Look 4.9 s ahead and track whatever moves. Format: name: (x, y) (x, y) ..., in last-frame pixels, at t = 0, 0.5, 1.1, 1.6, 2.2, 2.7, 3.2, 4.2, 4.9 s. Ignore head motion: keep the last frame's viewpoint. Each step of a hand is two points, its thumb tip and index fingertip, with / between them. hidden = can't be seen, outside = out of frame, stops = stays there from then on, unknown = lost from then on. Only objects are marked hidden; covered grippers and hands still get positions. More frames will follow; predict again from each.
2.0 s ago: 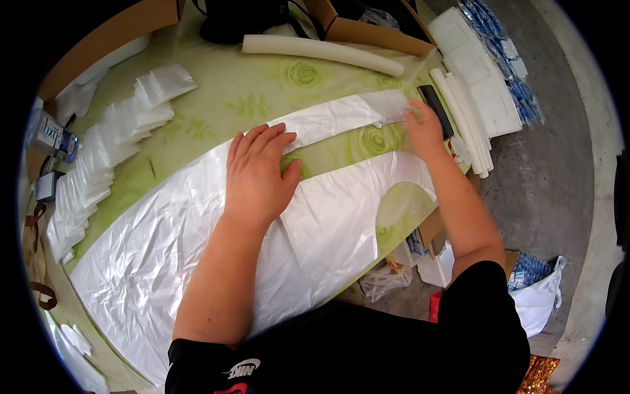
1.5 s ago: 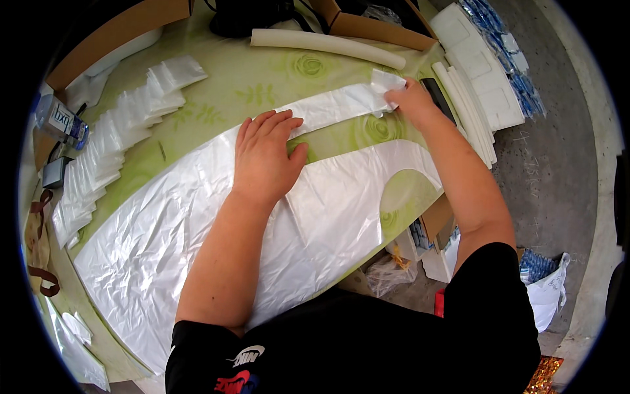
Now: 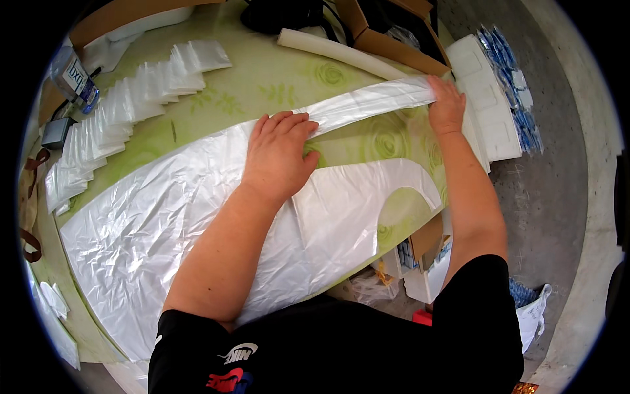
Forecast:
left hand: (310, 153)/(310, 126) (306, 153)/(307, 124) (307, 151)/(307, 123) (302, 143)/(308, 125) (299, 141)/(306, 123) (300, 140)/(308, 125) (296, 135)/(307, 115) (287, 134)/(304, 105) (286, 134)/(304, 105)
right hand: (437, 98)/(429, 76) (342, 142)/(337, 119) (380, 121)/(383, 111) (358, 122)/(359, 117) (337, 137)/(336, 131) (332, 125)/(333, 120) (331, 129)/(330, 124) (319, 157)/(306, 142) (314, 156)/(311, 136)

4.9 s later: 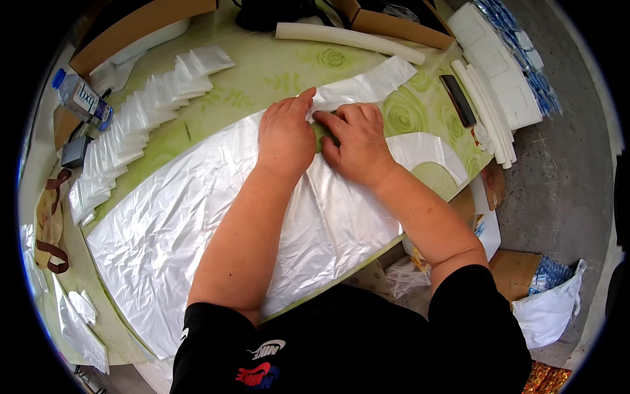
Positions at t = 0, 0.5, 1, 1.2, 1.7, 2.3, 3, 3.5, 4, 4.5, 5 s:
white foam tube: (352, 37) (352, 37) (352, 37) (352, 37) (352, 37) (352, 37) (352, 37) (352, 37) (350, 39) (375, 143) (317, 216)
thin white plastic apron: (266, 209) (266, 205) (267, 207) (265, 205) (241, 212) stops
left hand: (298, 121)/(311, 91) (300, 122)/(313, 93) (302, 123)/(313, 96) (303, 124)/(310, 89) (308, 116)/(318, 83) (178, 279)/(148, 260) (177, 296)/(148, 276) (204, 315)/(181, 303) (209, 314)/(187, 301) (198, 309)/(180, 298) (196, 300)/(179, 288)
right hand: (328, 139)/(322, 119) (375, 99)/(387, 89) (379, 100)/(378, 82) (390, 99)/(389, 82) (391, 166)/(390, 140) (379, 203)/(375, 184) (394, 151)/(397, 129) (368, 57)/(368, 36) (378, 48)/(376, 35) (381, 159)/(387, 129) (318, 231)/(322, 186)

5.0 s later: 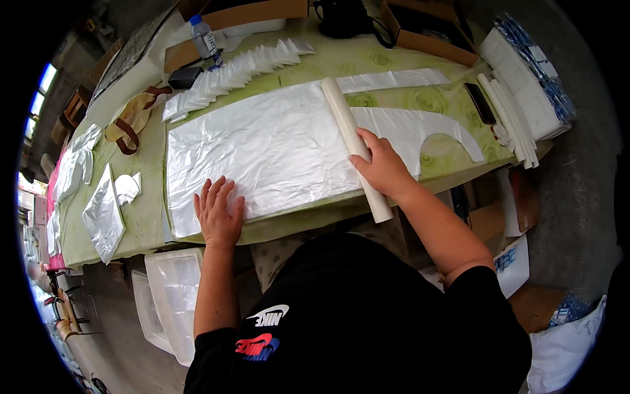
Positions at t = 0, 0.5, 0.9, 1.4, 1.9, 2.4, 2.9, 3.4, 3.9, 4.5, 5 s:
white foam tube: (354, 144) (353, 147) (353, 147) (353, 147) (354, 140) (346, 137) (340, 147) (316, 157) (288, 161) (276, 165) (251, 171)
thin white plastic apron: (290, 148) (290, 148) (290, 148) (293, 146) (297, 152) (287, 147) (282, 152) (283, 157) (268, 160) (258, 165) (246, 162)
left hand: (239, 199)/(231, 184) (231, 201)/(222, 184) (327, 199)/(331, 171) (355, 218)/(360, 191) (304, 132)/(300, 120) (288, 151)/(294, 133) (327, 160)/(326, 127) (327, 151)/(324, 138) (293, 183)/(280, 153) (246, 190)/(234, 179) (251, 167)/(246, 159)
right hand: (354, 159)/(362, 131) (369, 160)/(378, 135) (438, 151)/(449, 136) (424, 151)/(436, 133) (356, 200)/(348, 176) (358, 211)/(351, 195) (349, 221)/(340, 199) (355, 189)/(355, 165) (311, 128)/(321, 103) (266, 203)/(257, 183) (263, 239)/(255, 227)

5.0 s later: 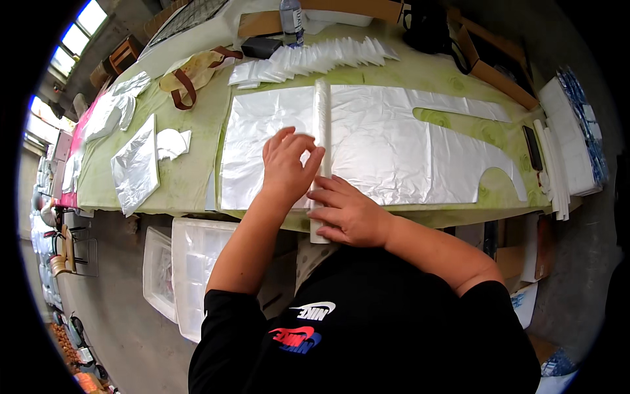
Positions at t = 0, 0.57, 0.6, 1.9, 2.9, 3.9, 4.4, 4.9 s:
white foam tube: (322, 160) (261, 155) (257, 155) (363, 148) (430, 180) (419, 131) stops
thin white plastic apron: (307, 148) (262, 146) (259, 147) (364, 128) (348, 139) (367, 174) (373, 199) (367, 160)
left hand: (324, 155)/(320, 146) (267, 163)/(264, 135) (262, 164)/(257, 136) (374, 152)/(350, 114) (353, 140)/(351, 129) (353, 217)/(372, 182) (359, 208)/(369, 183) (359, 185)/(348, 152)
right hand: (321, 231)/(316, 217) (343, 248)/(338, 241) (345, 248)/(340, 241) (364, 225)/(375, 179) (453, 244)/(456, 208) (400, 223)/(383, 196) (391, 215)/(379, 194) (372, 167)/(381, 159)

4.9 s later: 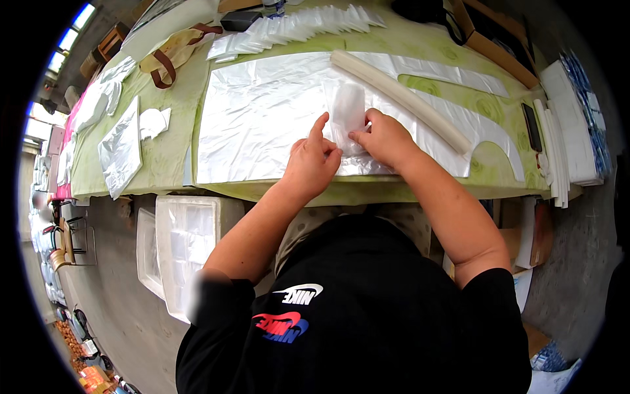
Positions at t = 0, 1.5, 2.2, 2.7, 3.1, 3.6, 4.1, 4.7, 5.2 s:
thin white plastic apron: (348, 128) (372, 161) (378, 148) (373, 143) (355, 196) (398, 115) (394, 22) (378, 23) (384, 26)
left hand: (338, 154)/(327, 120) (352, 165)/(355, 158) (375, 168)/(386, 134) (351, 193)/(352, 180) (353, 184)/(362, 181) (323, 154)/(326, 148) (324, 188)/(326, 178) (330, 199)/(328, 188) (327, 187)/(330, 180)
right hand: (353, 136)/(364, 128) (389, 174)/(388, 156) (389, 159)/(394, 132) (384, 155)/(385, 131) (370, 201)/(374, 167) (411, 116)/(421, 103) (399, 22)/(407, 20) (369, 11)/(371, 7) (382, 17)/(385, 9)

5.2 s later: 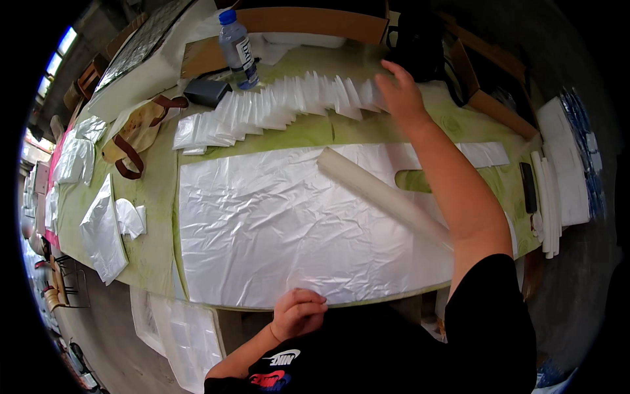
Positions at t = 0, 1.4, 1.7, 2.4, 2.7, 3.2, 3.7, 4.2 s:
white foam tube: (390, 199) (390, 199) (390, 199) (390, 199) (390, 199) (390, 199) (390, 199) (384, 233)
thin white plastic apron: (325, 225) (325, 225) (325, 216) (327, 219) (330, 222) (314, 200) (320, 207) (318, 216)
left hand: (321, 305)/(323, 307) (438, 268)/(442, 249) (439, 254)/(434, 241) (441, 240)/(435, 234) (484, 209)/(477, 178) (283, 207)/(283, 203) (371, 243)/(368, 205) (370, 249)/(374, 214)
right hand: (374, 81)/(378, 67) (408, 301)/(412, 285) (415, 301)/(419, 289) (479, 207)/(495, 191) (472, 216)/(487, 197) (493, 206)/(506, 195) (433, 269)/(437, 257) (384, 301)/(384, 287)

